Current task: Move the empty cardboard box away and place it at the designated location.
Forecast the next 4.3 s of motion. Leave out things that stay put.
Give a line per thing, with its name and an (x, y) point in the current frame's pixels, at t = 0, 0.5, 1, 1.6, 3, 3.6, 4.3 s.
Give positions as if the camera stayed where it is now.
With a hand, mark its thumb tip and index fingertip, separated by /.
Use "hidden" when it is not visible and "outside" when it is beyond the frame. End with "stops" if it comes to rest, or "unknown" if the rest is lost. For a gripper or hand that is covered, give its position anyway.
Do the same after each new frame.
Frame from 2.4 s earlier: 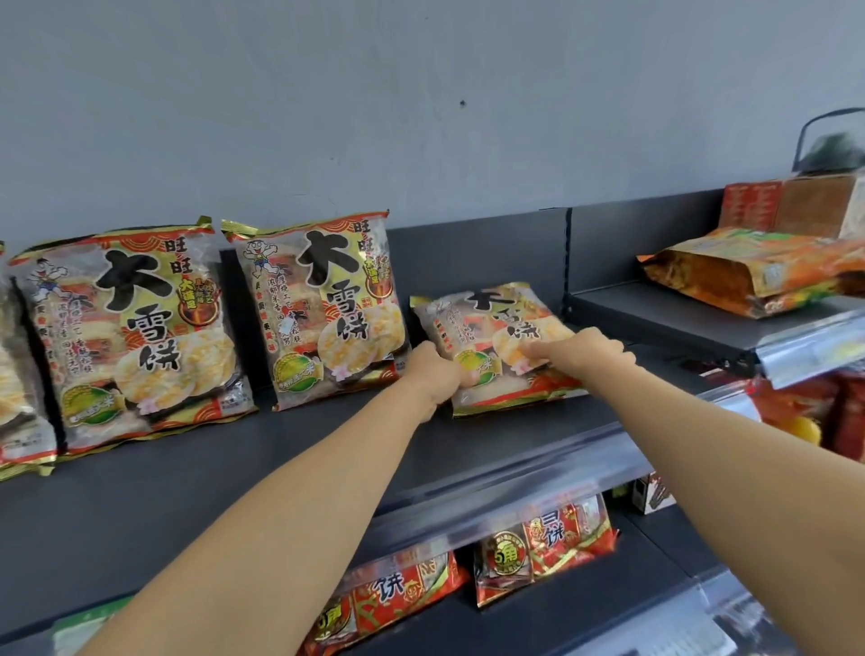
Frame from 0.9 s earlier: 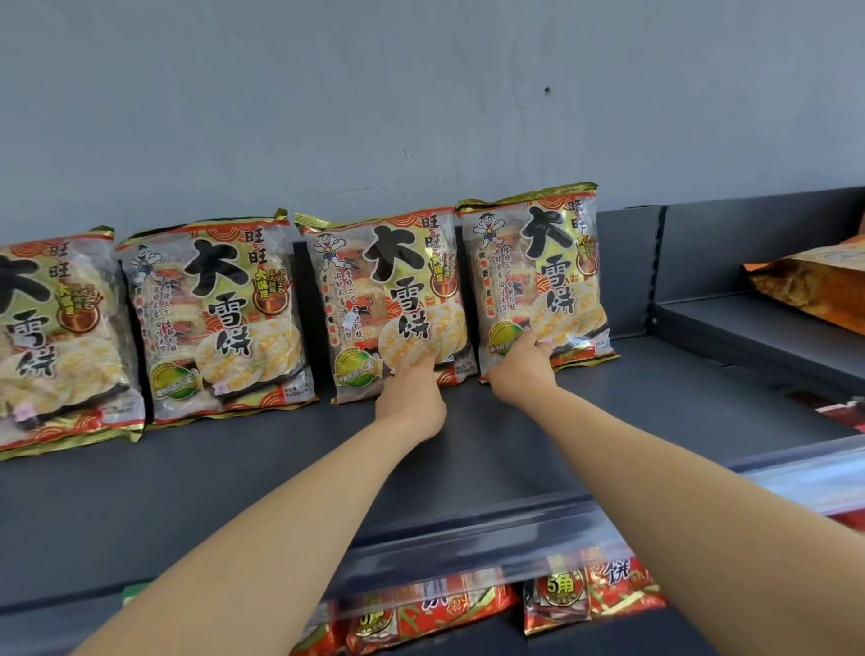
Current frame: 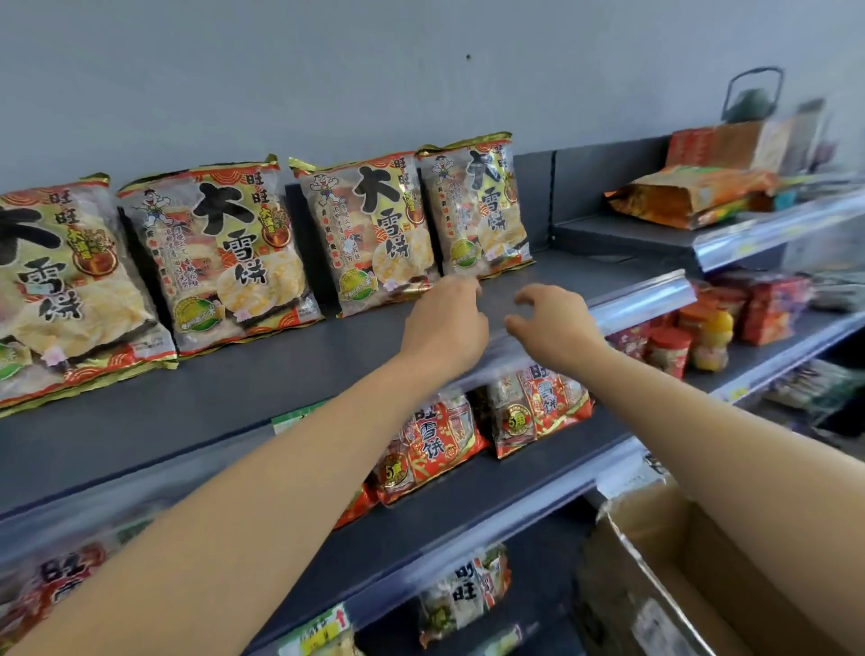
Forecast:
large worn taped cardboard box: (703, 582) (703, 582) outside outside hidden hidden hidden
left hand: (473, 307)/(476, 291) (685, 530)/(681, 531) (746, 646)/(671, 589) (712, 641)/(675, 589) outside unknown
right hand: (509, 310)/(516, 289) (751, 539)/(765, 549) outside outside unknown

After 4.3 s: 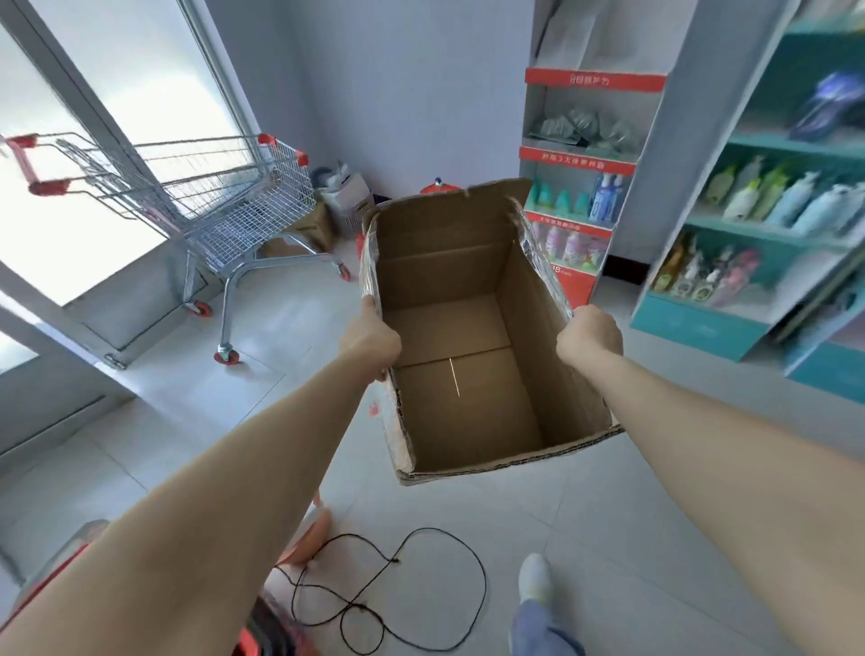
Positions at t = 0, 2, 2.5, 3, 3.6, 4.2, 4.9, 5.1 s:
large worn taped cardboard box: (480, 334) (438, 145) (433, 126) (441, 132) (441, 132) hidden hidden hidden
right hand: (578, 333)/(579, 326) (461, 114)/(464, 104) (442, 106)/(444, 108) (440, 96)/(440, 96) (374, 73)/(368, 77) (415, 208)/(408, 226) (674, 636)/outside outside

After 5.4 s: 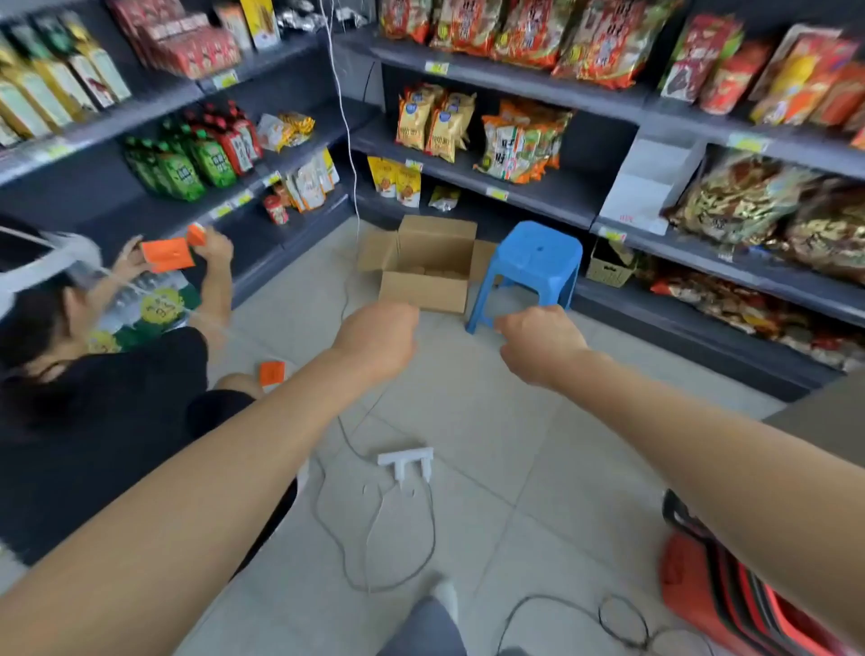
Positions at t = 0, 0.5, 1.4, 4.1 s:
smaller plain cardboard box with open flaps: (428, 266) (428, 266) (428, 266) (397, 108)
left hand: (404, 332)/(405, 324) (443, 196)/(443, 196) (434, 196)/(433, 200) (369, 131)/(356, 133)
right hand: (515, 334)/(503, 329) (516, 196)/(510, 200) (482, 190)/(480, 193) (459, 112)/(467, 96)

